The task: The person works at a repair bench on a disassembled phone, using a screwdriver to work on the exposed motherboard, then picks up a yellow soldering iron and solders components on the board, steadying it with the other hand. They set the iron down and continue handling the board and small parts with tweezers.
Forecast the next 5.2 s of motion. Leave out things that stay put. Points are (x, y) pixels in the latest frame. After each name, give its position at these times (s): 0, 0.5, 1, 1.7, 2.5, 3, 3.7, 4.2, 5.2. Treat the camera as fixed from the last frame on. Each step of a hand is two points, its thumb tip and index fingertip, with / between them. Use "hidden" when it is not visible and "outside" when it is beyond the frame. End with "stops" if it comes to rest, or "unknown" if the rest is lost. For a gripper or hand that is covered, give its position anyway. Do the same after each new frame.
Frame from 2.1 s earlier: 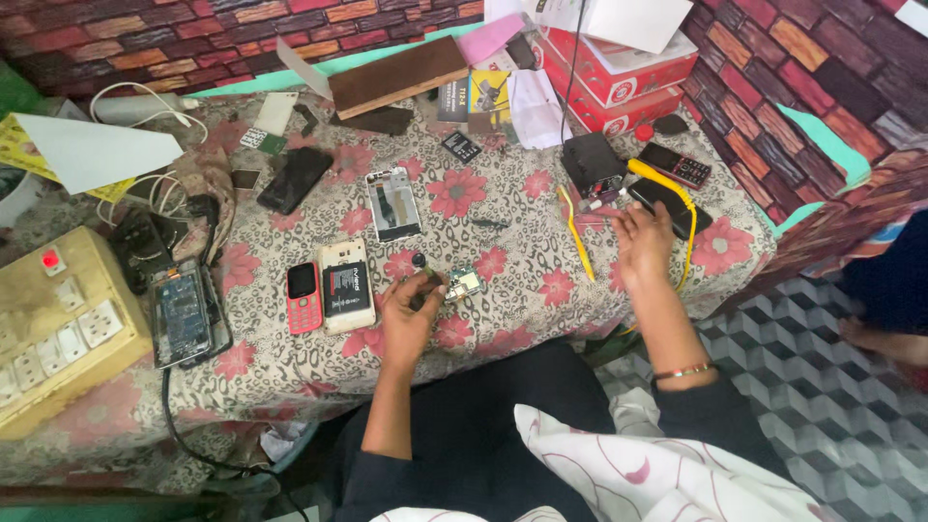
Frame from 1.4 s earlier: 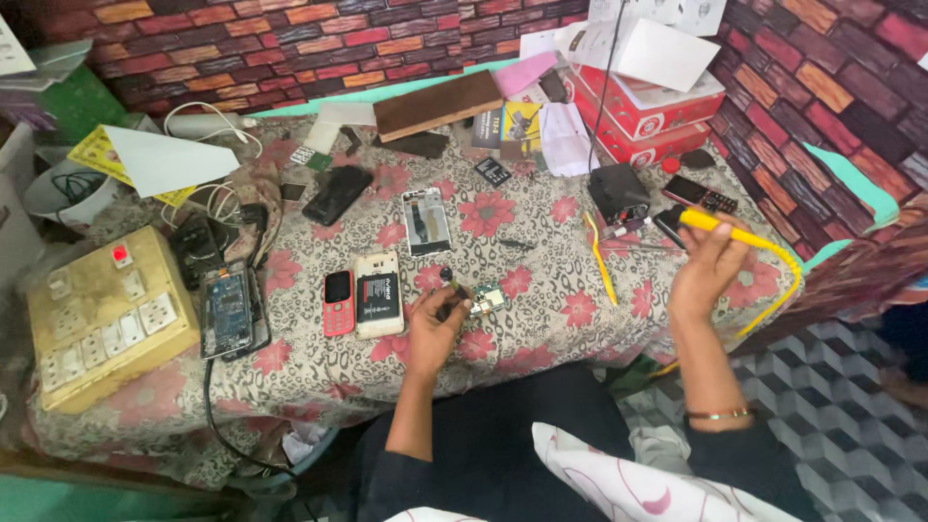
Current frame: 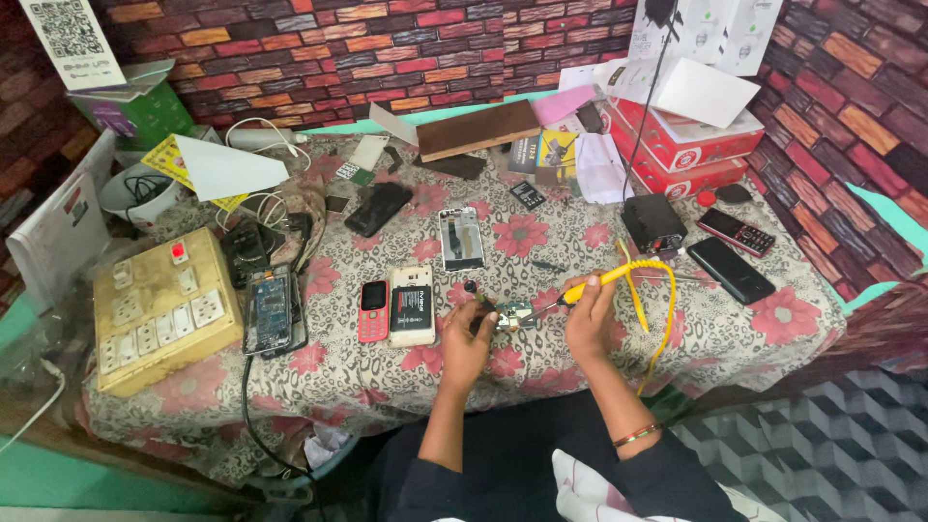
small black and yellow screwdriver: (480, 307) (481, 308) (481, 308) (481, 307) (480, 304) (481, 303) (479, 305) (478, 302) (452, 303)
left hand: (493, 316)/(491, 307) (493, 313)/(489, 305) (492, 314)/(489, 305) (493, 313)/(490, 304) (492, 313)/(490, 305) (491, 313)/(490, 305) (491, 313)/(486, 306) (491, 314)/(486, 303) (472, 306)/(421, 287)
right hand: (593, 278)/(585, 275) (586, 279)/(583, 274) (582, 282)/(579, 277) (597, 279)/(597, 273) (604, 278)/(613, 268) (606, 273)/(601, 271) stops

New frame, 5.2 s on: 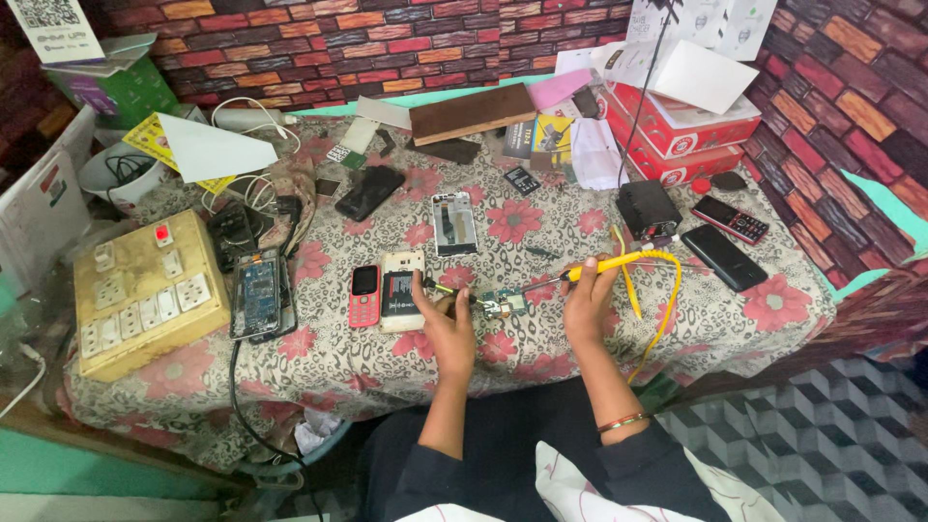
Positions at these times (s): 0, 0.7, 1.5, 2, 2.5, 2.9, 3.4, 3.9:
yellow soldering iron: (586, 270) (574, 269) (573, 271) (575, 272) (575, 270) (567, 271) (568, 271) (559, 273)
right hand: (593, 259)/(588, 261) (579, 263)/(576, 259) (580, 264)/(575, 258) (581, 263)/(578, 258) (581, 262)/(577, 257) (574, 264)/(570, 261) (574, 264)/(570, 263) (566, 267)/(560, 264)

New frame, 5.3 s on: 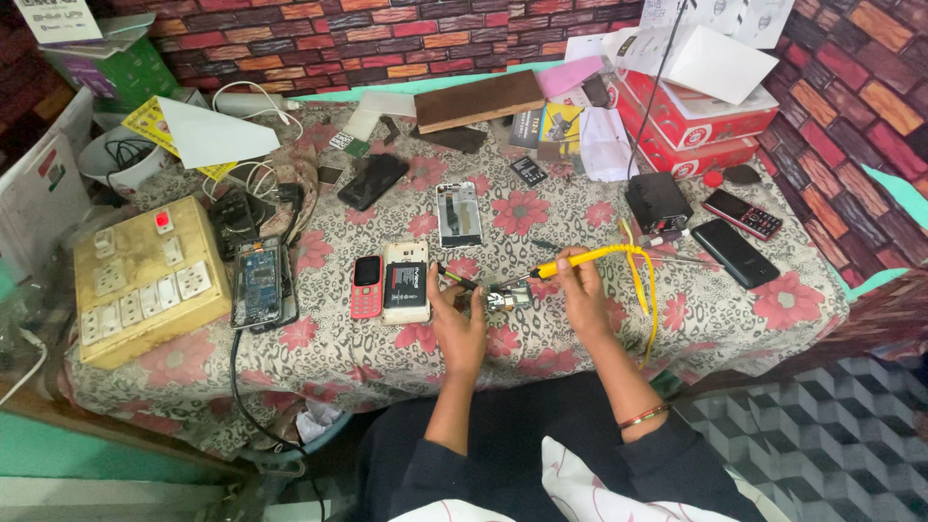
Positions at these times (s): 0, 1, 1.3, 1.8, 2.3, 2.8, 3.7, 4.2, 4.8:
yellow soldering iron: (558, 265) (558, 265) (559, 265) (587, 267) stops
right hand: (562, 261)/(557, 258) (564, 261)/(558, 257) (565, 259)/(559, 255) (595, 256)/(591, 253) (594, 257)/(590, 253) (593, 257)/(590, 255) (596, 257)/(593, 256) stops

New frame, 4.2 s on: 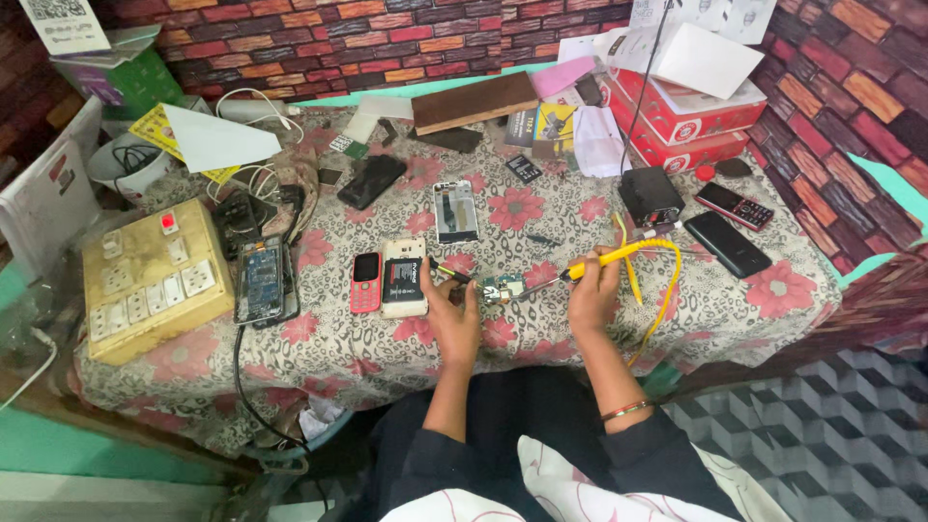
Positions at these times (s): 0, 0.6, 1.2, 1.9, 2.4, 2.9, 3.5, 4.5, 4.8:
yellow soldering iron: (586, 265) (588, 267) (587, 265) (584, 266) (583, 266) (584, 266) (577, 264) (561, 261) (558, 260)
right hand: (592, 255)/(592, 251) (596, 256)/(596, 251) (595, 253)/(592, 250) (592, 254)/(591, 252) (590, 254)/(589, 251) (591, 254)/(588, 251) (586, 254)/(583, 253) (569, 254)/(564, 252) (563, 253)/(559, 252)

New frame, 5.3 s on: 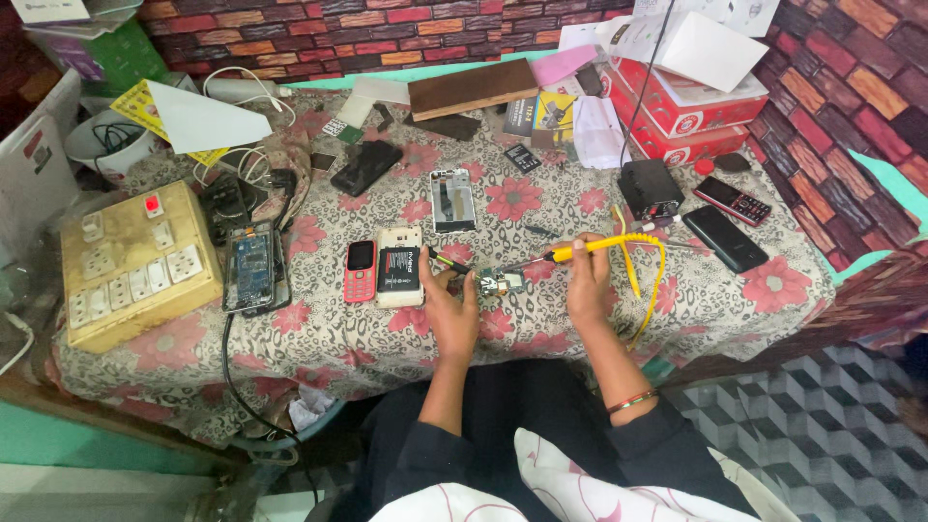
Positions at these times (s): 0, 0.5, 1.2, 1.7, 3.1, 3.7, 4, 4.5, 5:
yellow soldering iron: (571, 251) (575, 251) (589, 257) (588, 257) (591, 258) (591, 261) (588, 262) (574, 261) (567, 255)
right hand: (580, 243)/(576, 241) (584, 243)/(580, 241) (600, 245)/(599, 240) (599, 245)/(598, 241) (601, 247)/(601, 243) (602, 248)/(602, 244) (596, 248)/(595, 244) (581, 249)/(580, 249) (577, 246)/(571, 243)

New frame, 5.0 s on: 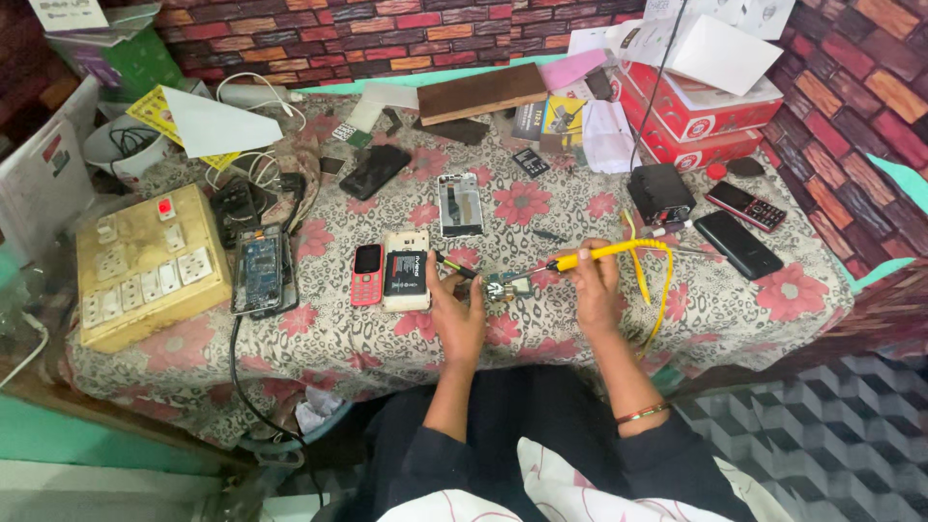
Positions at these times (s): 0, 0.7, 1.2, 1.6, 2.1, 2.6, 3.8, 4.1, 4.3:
yellow soldering iron: (576, 260) (566, 265) (566, 264) (569, 266) (570, 266) (560, 266) (560, 258) stops
right hand: (586, 251)/(580, 248) (572, 256)/(567, 257) (572, 257)/(567, 257) (576, 257)/(571, 259) (575, 257)/(572, 256) (567, 258)/(562, 256) stops

